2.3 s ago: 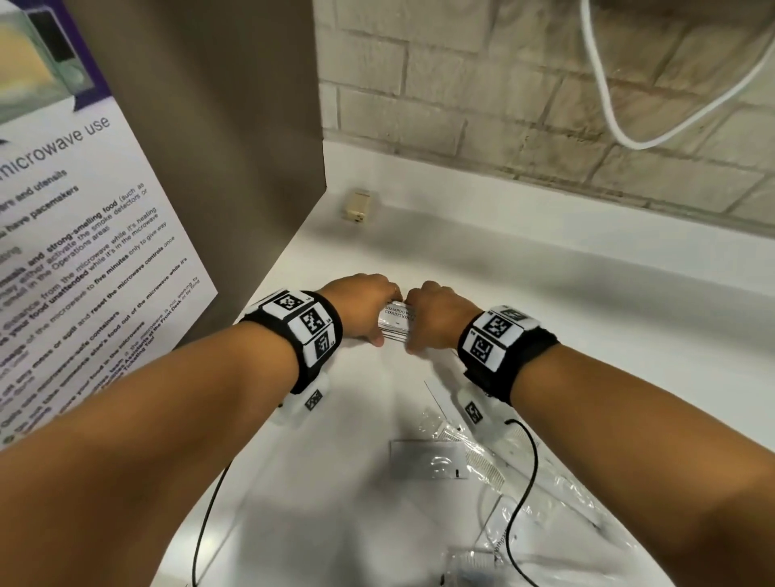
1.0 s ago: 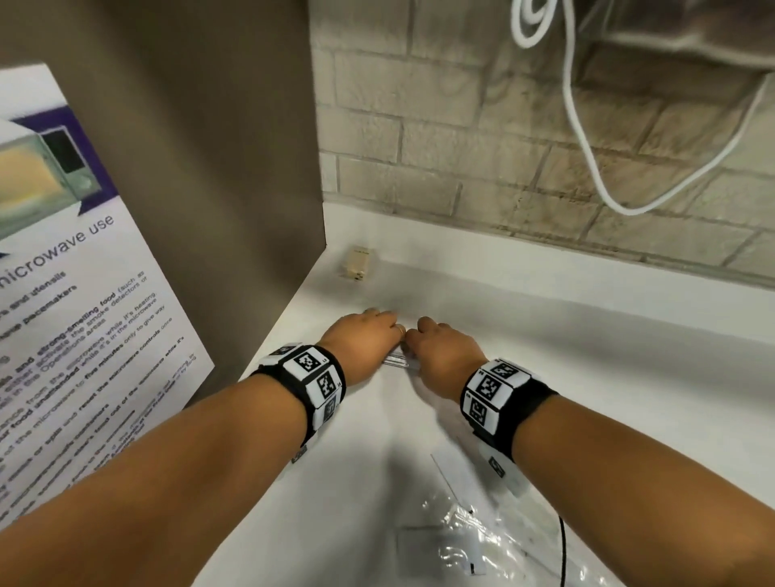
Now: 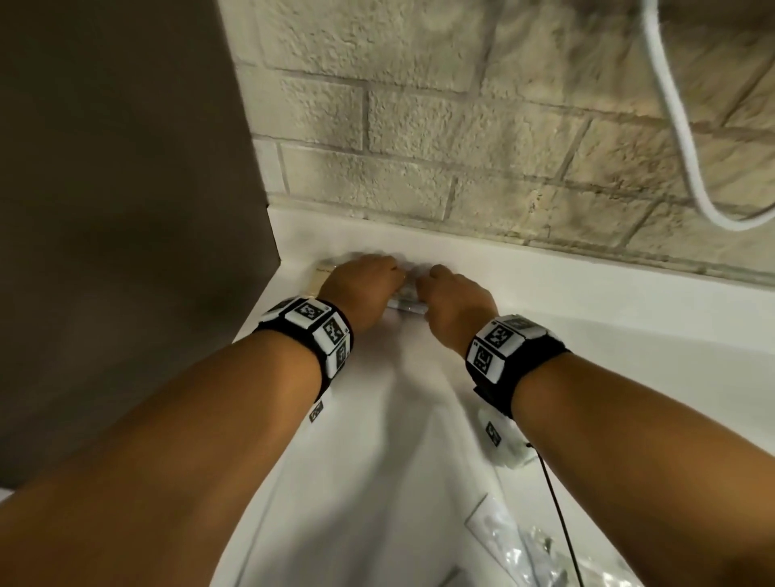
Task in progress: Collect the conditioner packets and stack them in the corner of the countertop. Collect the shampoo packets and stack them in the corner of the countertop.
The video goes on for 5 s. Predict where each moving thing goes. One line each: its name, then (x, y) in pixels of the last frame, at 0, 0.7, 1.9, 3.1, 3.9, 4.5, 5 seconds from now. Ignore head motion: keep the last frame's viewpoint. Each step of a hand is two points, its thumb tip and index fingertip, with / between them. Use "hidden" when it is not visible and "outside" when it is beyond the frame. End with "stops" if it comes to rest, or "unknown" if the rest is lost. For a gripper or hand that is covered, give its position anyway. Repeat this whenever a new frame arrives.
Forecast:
left hand: (384, 294)/(398, 281) (453, 476)/(443, 445) outside outside outside outside outside
right hand: (431, 308)/(416, 279) (507, 473)/(511, 452) outside outside outside outside outside

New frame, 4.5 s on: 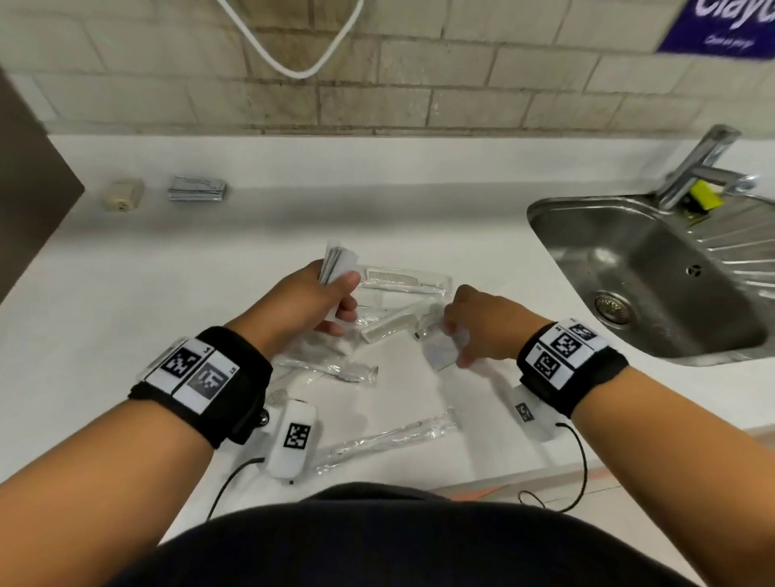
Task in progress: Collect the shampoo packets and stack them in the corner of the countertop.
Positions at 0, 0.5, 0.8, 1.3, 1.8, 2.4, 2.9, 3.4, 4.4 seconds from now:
stack of white shampoo packets: (338, 267) (366, 257) (364, 235) (359, 235) (338, 232) (364, 240) (349, 250) (324, 246) (351, 230)
left hand: (356, 271)/(354, 279) (381, 262)/(393, 249) (380, 246)/(391, 227) (380, 246)/(385, 230) (366, 235)/(375, 223) (379, 252)/(377, 232) (362, 274)/(350, 266) (339, 248)/(354, 245) (343, 224)/(365, 236)
right hand: (459, 363)/(448, 328) (434, 249)/(455, 246) (383, 262)/(385, 255) (389, 243)/(395, 194) (407, 245)/(392, 250) (385, 239)/(388, 239) (419, 218)/(432, 220) (403, 223)/(404, 223) (387, 213)/(380, 214)

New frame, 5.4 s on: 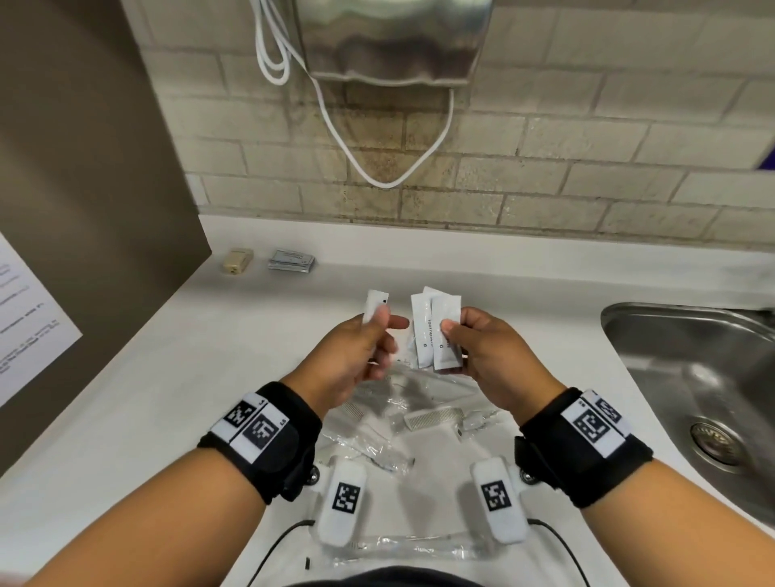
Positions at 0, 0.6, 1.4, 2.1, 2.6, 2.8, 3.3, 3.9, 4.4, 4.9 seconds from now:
stack of white shampoo packets: (434, 328) (440, 330) (414, 314) (408, 333) (389, 349) (374, 349) (334, 341) (299, 282) (332, 292) (352, 281)
left hand: (383, 302)/(406, 322) (403, 338)/(406, 327) (425, 310)/(436, 300) (417, 323)/(432, 312) (415, 352)/(417, 318) (397, 343)/(408, 316) (355, 320)/(353, 278) (323, 266)/(307, 231) (322, 286)/(323, 280) (340, 277)/(341, 271)
right hand: (444, 324)/(432, 325) (458, 323)/(449, 325) (425, 304)/(422, 309) (414, 341)/(425, 317) (379, 400)/(355, 292) (357, 391)/(333, 302) (311, 392)/(308, 277) (314, 299)/(313, 303) (343, 297)/(347, 293) (364, 282)/(367, 283)

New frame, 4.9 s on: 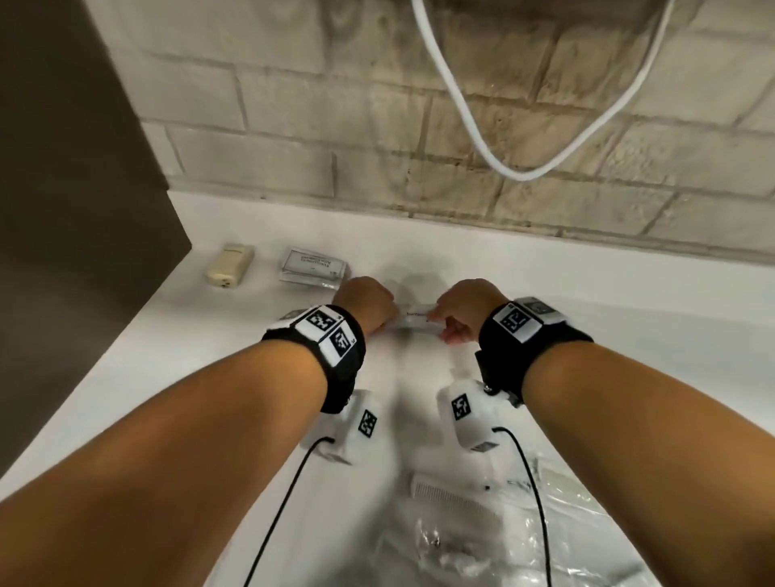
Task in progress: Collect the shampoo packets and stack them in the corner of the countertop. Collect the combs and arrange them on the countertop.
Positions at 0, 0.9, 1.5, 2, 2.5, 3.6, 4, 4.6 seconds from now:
stack of white shampoo packets: (415, 318) (418, 316) (410, 276) (412, 272) (409, 282) stops
bunch of wrapped white combs: hidden hidden hidden hidden outside outside outside (482, 489)
left hand: (393, 307)/(400, 303) (404, 315)/(405, 300) (398, 282)/(396, 266) (399, 285)/(395, 260) (435, 407)/(416, 380) outside outside (482, 532)/(419, 517)
right hand: (429, 316)/(437, 321) (430, 323)/(435, 311) (424, 287)/(423, 275) (420, 292)/(428, 274) (508, 394)/(515, 379) outside outside (618, 470)/(649, 491)

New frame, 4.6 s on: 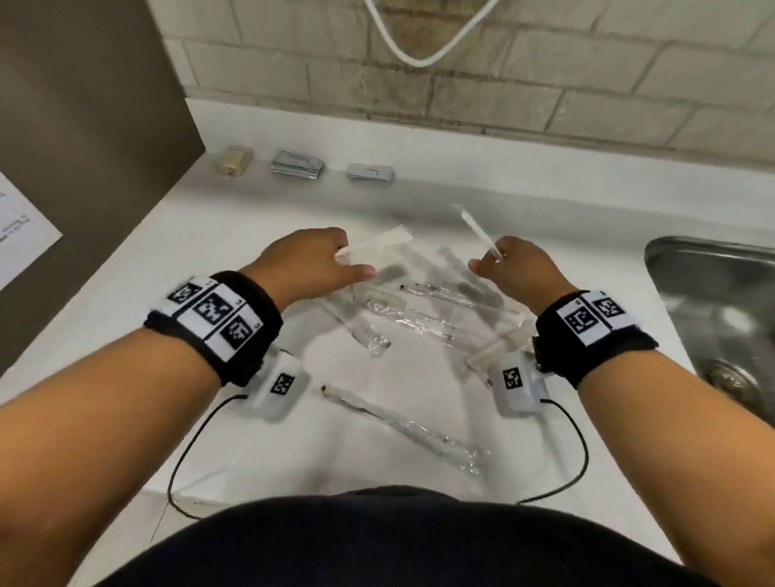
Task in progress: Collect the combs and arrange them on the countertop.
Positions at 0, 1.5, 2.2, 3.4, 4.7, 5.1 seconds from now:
bunch of wrapped white combs: (374, 246) (386, 271) (399, 235) (357, 238) (382, 195) (392, 191)
left hand: (371, 266)/(340, 266) (395, 290)/(362, 306) (409, 211)/(432, 220) (364, 233)/(370, 227) (398, 191)/(399, 200) (407, 189)/(410, 192)
right hand: (471, 256)/(490, 269) (517, 384)/(522, 380) (410, 222)/(411, 229) (404, 226)/(402, 208) (433, 188)/(440, 193) (411, 171)/(416, 188)

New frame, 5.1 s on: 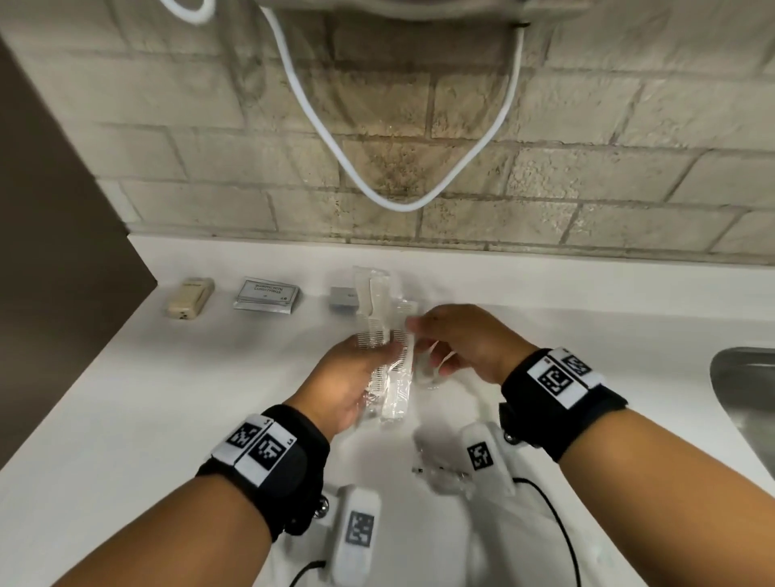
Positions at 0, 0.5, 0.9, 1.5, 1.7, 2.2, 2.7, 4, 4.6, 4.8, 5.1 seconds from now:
bunch of wrapped white combs: (385, 349) (398, 316) (407, 331) (409, 332) (412, 331) (433, 334) (430, 338) (429, 325) (461, 342) (462, 339) (473, 305)
left hand: (404, 348)/(408, 345) (395, 342)/(388, 338) (404, 361)/(393, 342) (403, 360)/(392, 341) (403, 359)/(390, 340) (427, 366)/(417, 348) (427, 362)/(415, 351) (438, 331)/(433, 350) (445, 361)/(444, 371) (444, 366)/(445, 370) (484, 352)/(481, 334)
right hand: (408, 321)/(416, 339) (444, 335)/(446, 308) (427, 374)/(424, 341) (463, 355)/(455, 324) (462, 367)/(453, 332) (456, 364)/(441, 332) (451, 363)/(434, 336) (500, 334)/(489, 331) (470, 369)/(464, 347) (470, 368)/(464, 345) (493, 293)/(494, 293)

